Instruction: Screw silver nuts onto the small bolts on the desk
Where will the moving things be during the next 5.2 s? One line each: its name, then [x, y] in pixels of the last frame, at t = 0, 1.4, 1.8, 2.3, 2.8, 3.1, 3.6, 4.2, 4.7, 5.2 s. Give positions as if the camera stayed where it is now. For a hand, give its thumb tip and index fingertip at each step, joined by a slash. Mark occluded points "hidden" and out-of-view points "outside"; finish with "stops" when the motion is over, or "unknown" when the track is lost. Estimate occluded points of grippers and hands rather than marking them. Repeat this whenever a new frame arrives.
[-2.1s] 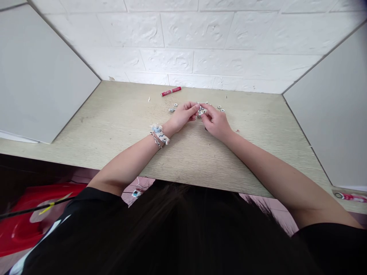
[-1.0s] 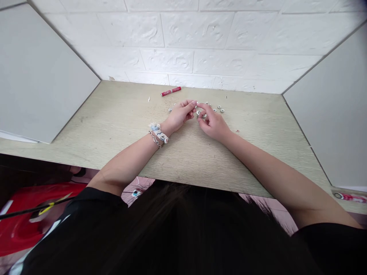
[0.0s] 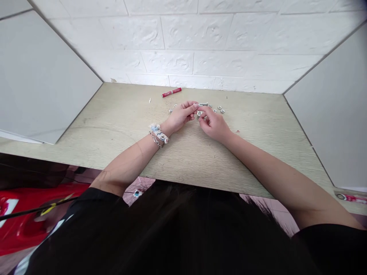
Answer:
small silver bolt: [198, 108] [198, 107] [201, 110] [201, 108] [203, 112] [203, 114] [203, 115] [203, 116] hidden hidden
silver nut: [199, 108] [199, 107] [203, 110] [202, 109] [204, 113] [204, 114] hidden hidden hidden hidden
left hand: [201, 103]/[197, 108] [200, 103]/[198, 107] [203, 107]/[200, 111] [203, 105]/[201, 110] [207, 110]/[202, 114] [205, 110]/[201, 114] [204, 113]/[202, 116] [205, 113]/[201, 117] stops
right hand: [198, 120]/[194, 111] [200, 119]/[195, 111] [201, 116]/[197, 109] [201, 116]/[200, 110] [200, 116]/[201, 112] [200, 117]/[201, 113] [198, 118]/[201, 117] [199, 118]/[201, 118] [198, 118]/[201, 119] [198, 118]/[203, 121]

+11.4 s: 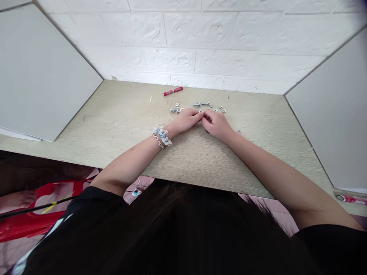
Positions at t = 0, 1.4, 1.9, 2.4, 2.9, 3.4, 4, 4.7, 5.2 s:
right hand: [202, 119]/[205, 123] [198, 121]/[198, 120] [199, 120]/[197, 117] [200, 117]/[198, 119] [201, 116]/[198, 117] stops

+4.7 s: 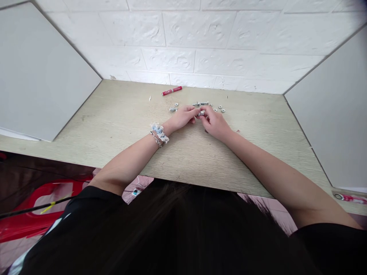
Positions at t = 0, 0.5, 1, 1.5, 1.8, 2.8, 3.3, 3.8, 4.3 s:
left hand: [201, 109]/[196, 119] [201, 110]/[197, 119] [202, 110]/[197, 120] [202, 110]/[198, 120] [201, 111]/[198, 120] [201, 112]/[196, 121] [200, 112]/[196, 120] [200, 111]/[198, 114] [202, 117]/[201, 116]
right hand: [201, 117]/[197, 113] [202, 118]/[197, 115] [202, 117]/[198, 113] [202, 118]/[199, 114] [201, 118]/[199, 117] [201, 118]/[198, 119] [201, 115]/[203, 120] [200, 110]/[200, 120] [200, 109]/[206, 121]

